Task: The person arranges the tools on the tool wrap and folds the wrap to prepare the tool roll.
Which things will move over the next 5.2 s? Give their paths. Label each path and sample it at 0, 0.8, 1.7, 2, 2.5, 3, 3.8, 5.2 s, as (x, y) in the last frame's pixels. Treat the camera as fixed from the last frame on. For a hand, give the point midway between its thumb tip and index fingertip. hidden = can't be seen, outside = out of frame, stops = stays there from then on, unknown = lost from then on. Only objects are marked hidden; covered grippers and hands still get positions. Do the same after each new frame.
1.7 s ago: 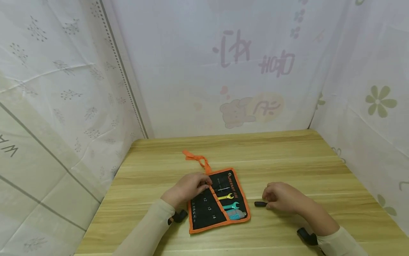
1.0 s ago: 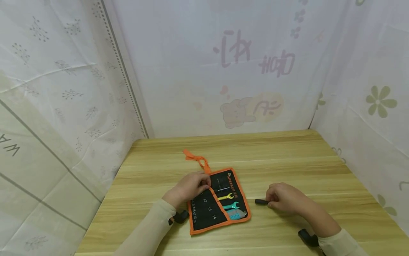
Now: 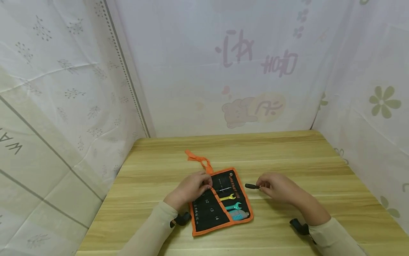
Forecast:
small black-handled screwdriver: (254, 187) (240, 181) (227, 180) (224, 181) (221, 184) (219, 186) (220, 186) (223, 187)
right hand: (254, 190) (239, 183) (226, 181) (223, 183) (220, 186) (217, 188) (217, 188) (226, 188)

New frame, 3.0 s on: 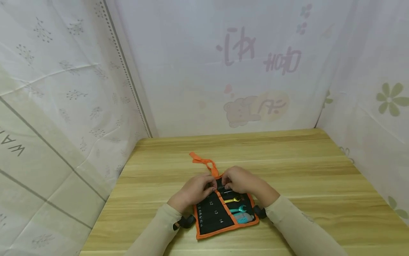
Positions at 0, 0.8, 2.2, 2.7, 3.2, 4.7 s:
right hand: (219, 188) (219, 188) (229, 188) (227, 190) (223, 191) (215, 193)

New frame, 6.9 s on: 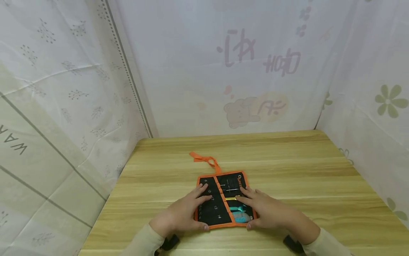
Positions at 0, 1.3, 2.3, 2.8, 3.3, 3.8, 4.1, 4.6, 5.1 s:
black tool wrap with orange trim: (223, 200) (224, 187) stops
left hand: (206, 213) (208, 202) (200, 206) (200, 201) (201, 198) (202, 199) stops
right hand: (235, 213) (238, 202) (241, 205) (242, 197) stops

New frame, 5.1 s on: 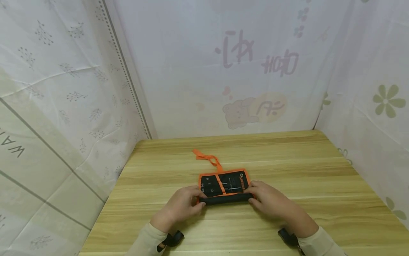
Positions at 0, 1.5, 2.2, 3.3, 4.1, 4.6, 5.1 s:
black tool wrap with orange trim: (226, 188) (227, 193) (227, 192) (228, 196) (228, 202) (228, 199) (227, 196)

